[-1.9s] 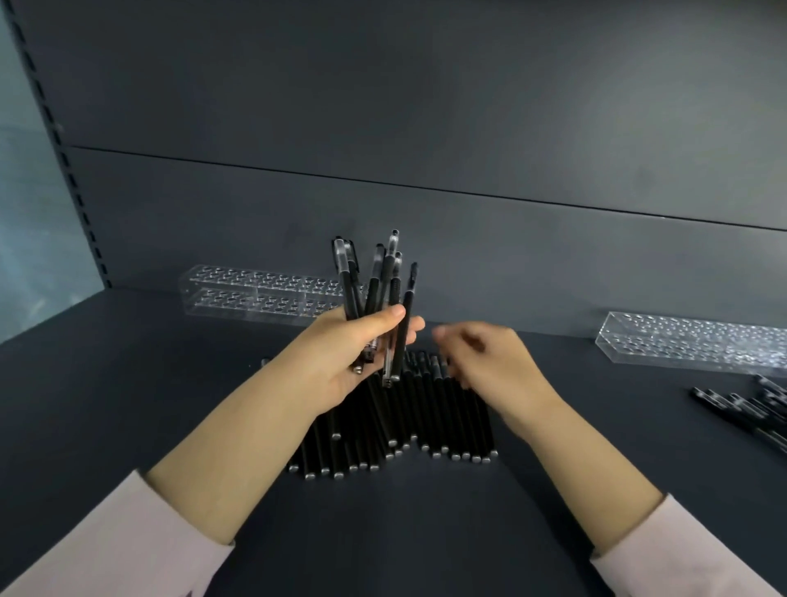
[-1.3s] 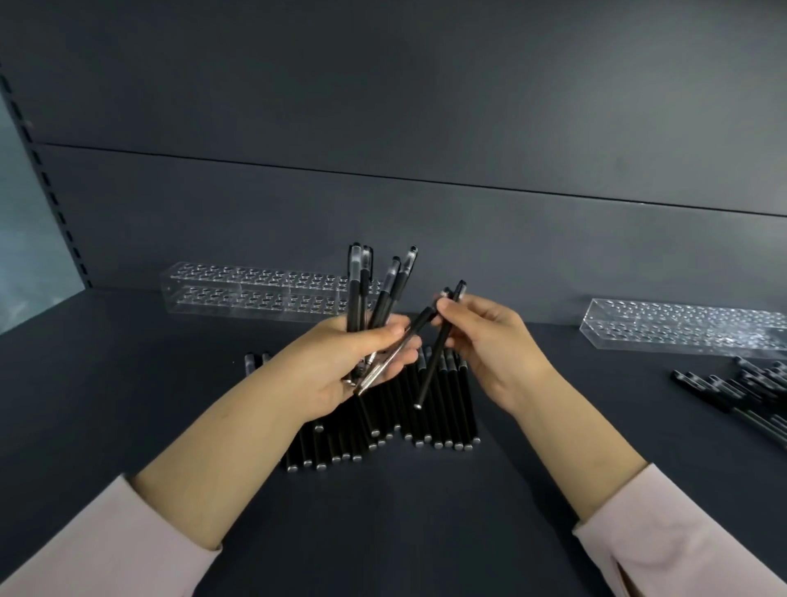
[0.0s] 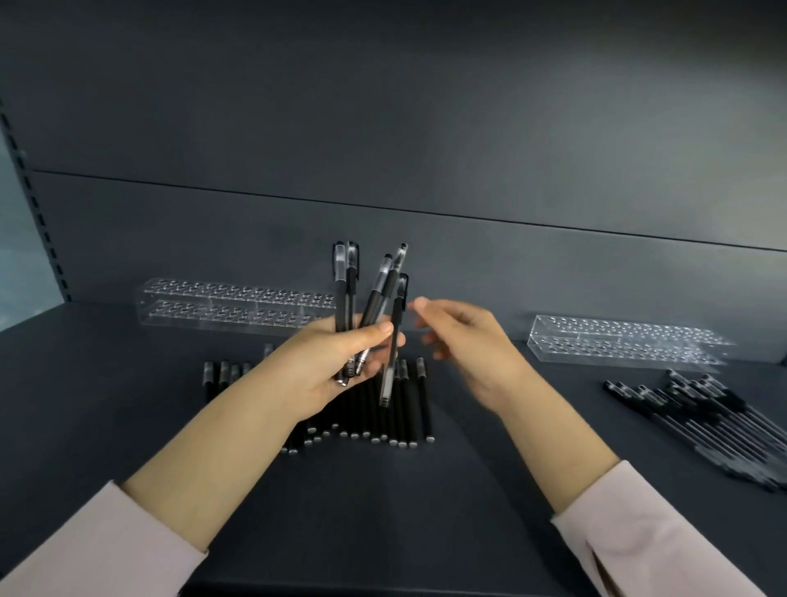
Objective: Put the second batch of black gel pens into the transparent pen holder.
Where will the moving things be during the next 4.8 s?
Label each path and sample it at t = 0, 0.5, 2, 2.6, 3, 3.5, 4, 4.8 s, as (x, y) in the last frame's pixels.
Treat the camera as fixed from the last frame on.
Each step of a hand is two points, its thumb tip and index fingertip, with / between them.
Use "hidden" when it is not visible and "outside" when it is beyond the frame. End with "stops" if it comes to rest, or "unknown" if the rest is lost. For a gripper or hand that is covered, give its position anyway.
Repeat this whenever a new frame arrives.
bunch of black gel pens: (363, 315) (605, 352) (632, 375) (612, 379) (516, 365) (299, 323) (313, 333) (337, 339)
clear-barrel gel pen: (395, 341) (696, 368) hidden hidden hidden hidden hidden hidden
clear-barrel gel pen: hidden (619, 351) (707, 386) hidden hidden hidden hidden hidden
black gel pen: hidden hidden hidden (623, 388) (530, 376) (414, 378) hidden hidden
clear-barrel gel pen: hidden hidden hidden hidden hidden (310, 321) (325, 330) (359, 349)
left hand: (394, 328)/(396, 325) (638, 358)/(632, 360) (660, 381)/(668, 381) (629, 371)/(638, 377) (535, 360)/(549, 365) (313, 315)/(333, 321) (329, 322)/(345, 320) (361, 338)/(381, 345)
right hand: (416, 303)/(407, 311) (696, 332)/(698, 324) (696, 372)/(692, 365) (695, 379)/(692, 390) (545, 330)/(547, 333) (409, 328)/(408, 314) (400, 365)/(398, 357) (374, 323)/(365, 331)

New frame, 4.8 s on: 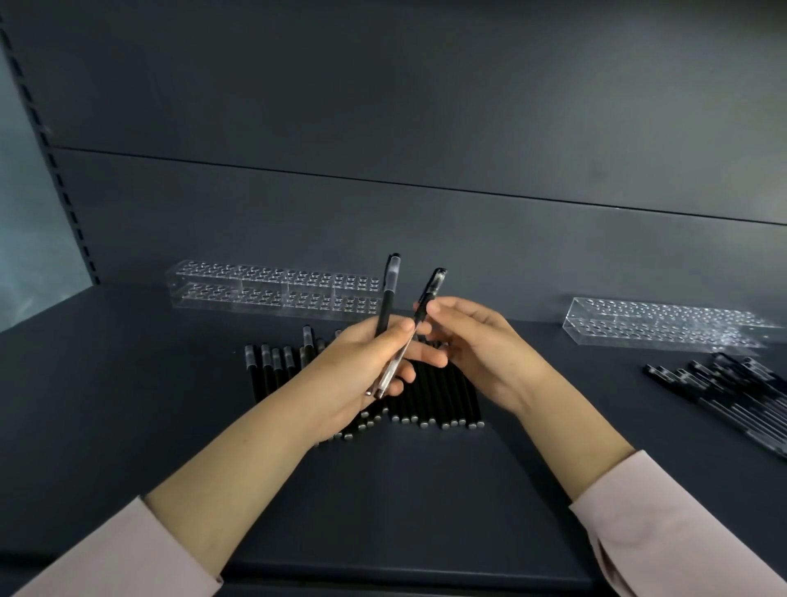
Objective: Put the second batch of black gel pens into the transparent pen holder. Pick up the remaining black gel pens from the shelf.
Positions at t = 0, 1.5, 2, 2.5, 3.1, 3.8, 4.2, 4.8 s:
clear-barrel gel pen: (409, 332) (772, 376) hidden hidden hidden hidden hidden hidden
left hand: (413, 321)/(432, 329) (656, 358)/(631, 347) (753, 373)/(728, 368) outside outside outside outside outside
right hand: (426, 306)/(414, 314) (747, 360)/(754, 360) (779, 369)/(785, 368) outside outside outside outside outside

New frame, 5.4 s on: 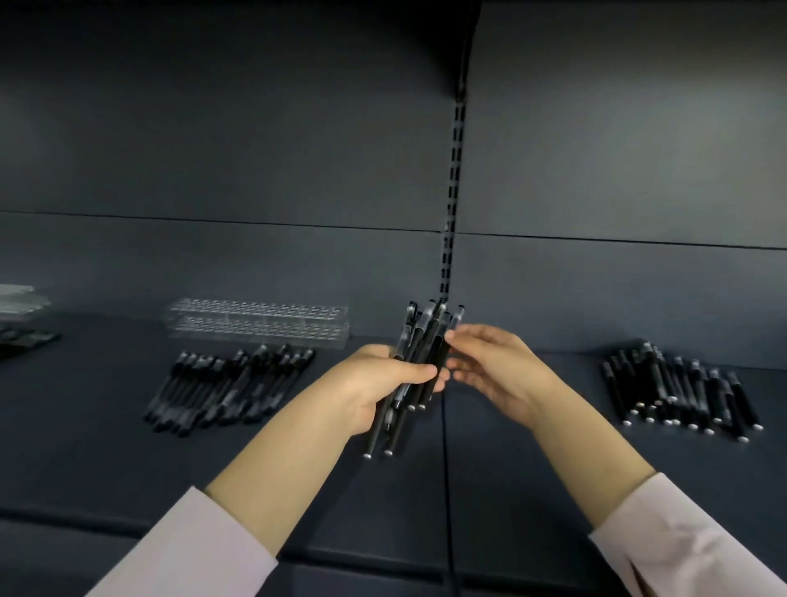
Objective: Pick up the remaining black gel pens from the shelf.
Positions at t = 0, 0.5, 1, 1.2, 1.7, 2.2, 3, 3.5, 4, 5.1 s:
bunch of black gel pens: (409, 373) (154, 377) outside outside outside outside outside outside outside outside
black gel pen: (441, 357) (237, 356) (135, 325) (80, 322) outside hidden hidden hidden hidden hidden
black gel pen: hidden hidden hidden hidden outside outside (13, 341) hidden hidden hidden
left hand: (438, 374)/(440, 368) (178, 370)/(196, 370) (21, 336)/(40, 335) outside outside outside outside outside outside outside
right hand: (444, 335)/(444, 334) (239, 333)/(263, 309) (129, 305)/(159, 278) (72, 305)/(104, 279) outside/(29, 305) outside outside/(44, 302) (1, 337)/outside outside outside

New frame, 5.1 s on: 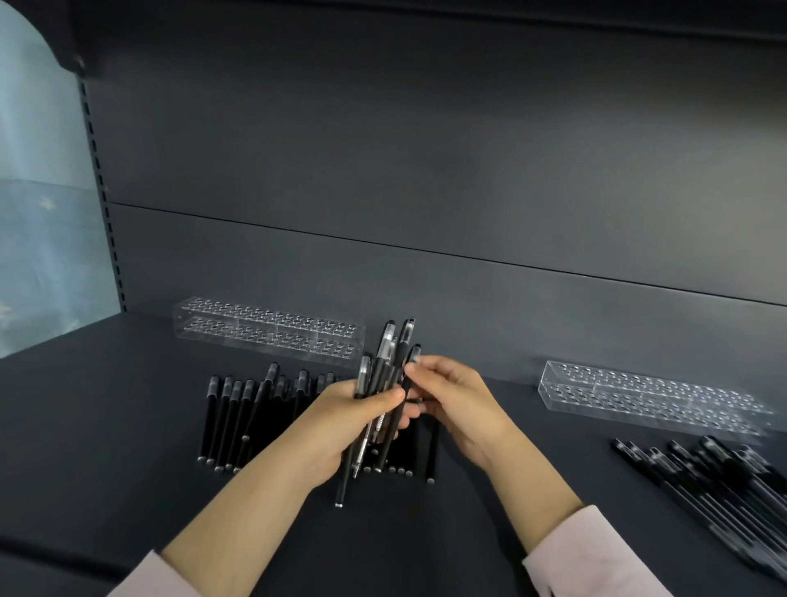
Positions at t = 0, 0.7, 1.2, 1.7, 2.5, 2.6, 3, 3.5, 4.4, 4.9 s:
bunch of black gel pens: (371, 404) (343, 393) (343, 386) (550, 405) (647, 435) (646, 434) (653, 443) (645, 450) (591, 452) (417, 382)
black gel pen: (397, 407) (441, 440) stops
clear-barrel gel pen: hidden (377, 366) (371, 363) (624, 380) (766, 490) (770, 501) hidden hidden hidden hidden
clear-barrel gel pen: hidden hidden hidden (559, 399) (662, 429) (663, 426) (673, 435) (745, 443) hidden hidden
black gel pen: hidden hidden hidden hidden hidden hidden hidden (658, 420) (624, 425) (506, 377)
left hand: (403, 387)/(410, 389) (371, 366)/(380, 371) (368, 359)/(378, 368) (582, 376)/(593, 381) (668, 421)/(669, 422) (667, 417)/(670, 419) (675, 420)/(680, 425) (678, 423)/(684, 423) (627, 410)/(650, 432) (429, 335)/(439, 359)
right hand: (407, 365)/(400, 370) (407, 387)/(419, 382) (404, 366)/(410, 384) (637, 363)/(644, 357) (732, 459)/(748, 460) (727, 463)/(742, 475) (727, 447)/(733, 462) (730, 397)/(717, 397) (639, 393)/(627, 408) (514, 351)/(522, 331)

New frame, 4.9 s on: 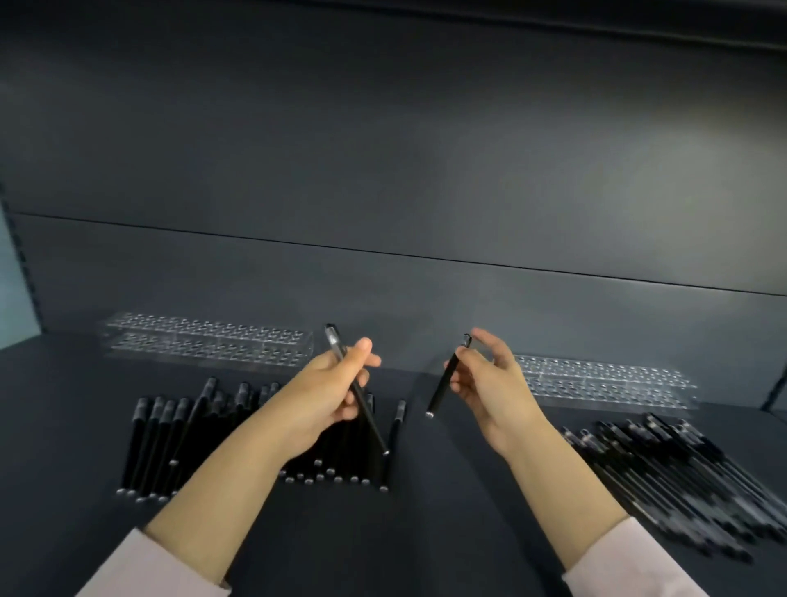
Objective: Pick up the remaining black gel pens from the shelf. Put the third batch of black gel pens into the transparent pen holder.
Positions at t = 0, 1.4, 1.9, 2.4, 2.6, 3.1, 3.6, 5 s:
left hand: (368, 340)/(381, 363) (336, 381)/(339, 358) (754, 483)/(718, 440) outside outside outside outside outside
right hand: (456, 349)/(463, 328) (399, 400)/(402, 373) outside outside outside outside outside outside

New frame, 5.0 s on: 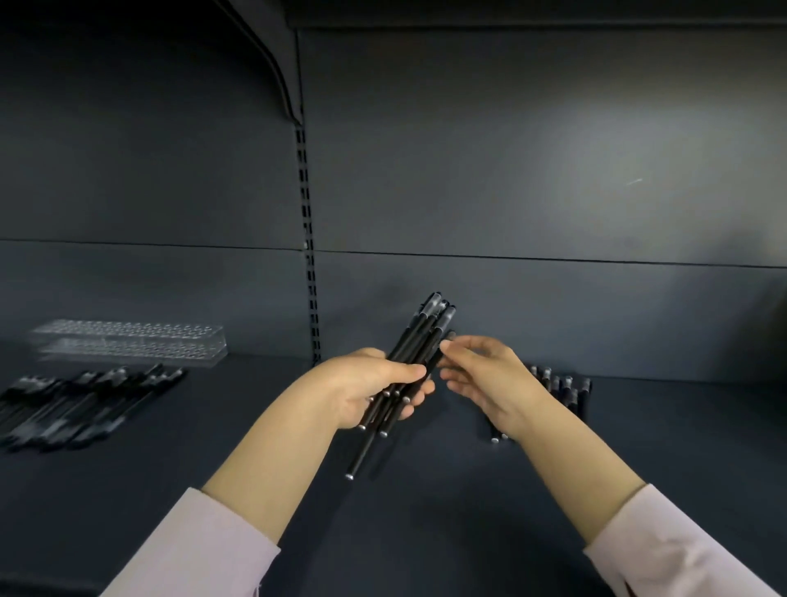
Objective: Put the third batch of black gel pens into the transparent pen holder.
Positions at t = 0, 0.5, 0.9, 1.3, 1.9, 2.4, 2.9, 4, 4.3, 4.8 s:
bunch of black gel pens: (402, 370) (143, 388) outside outside outside outside outside outside outside outside
black gel pen: (428, 367) (232, 377) (93, 373) outside outside hidden hidden hidden hidden hidden
left hand: (428, 371)/(433, 384) (171, 389)/(180, 397) (8, 379)/(32, 380) outside outside outside outside outside outside outside
right hand: (441, 342)/(443, 342) (229, 359)/(261, 332) (89, 354)/(130, 318) outside outside outside outside outside outside outside

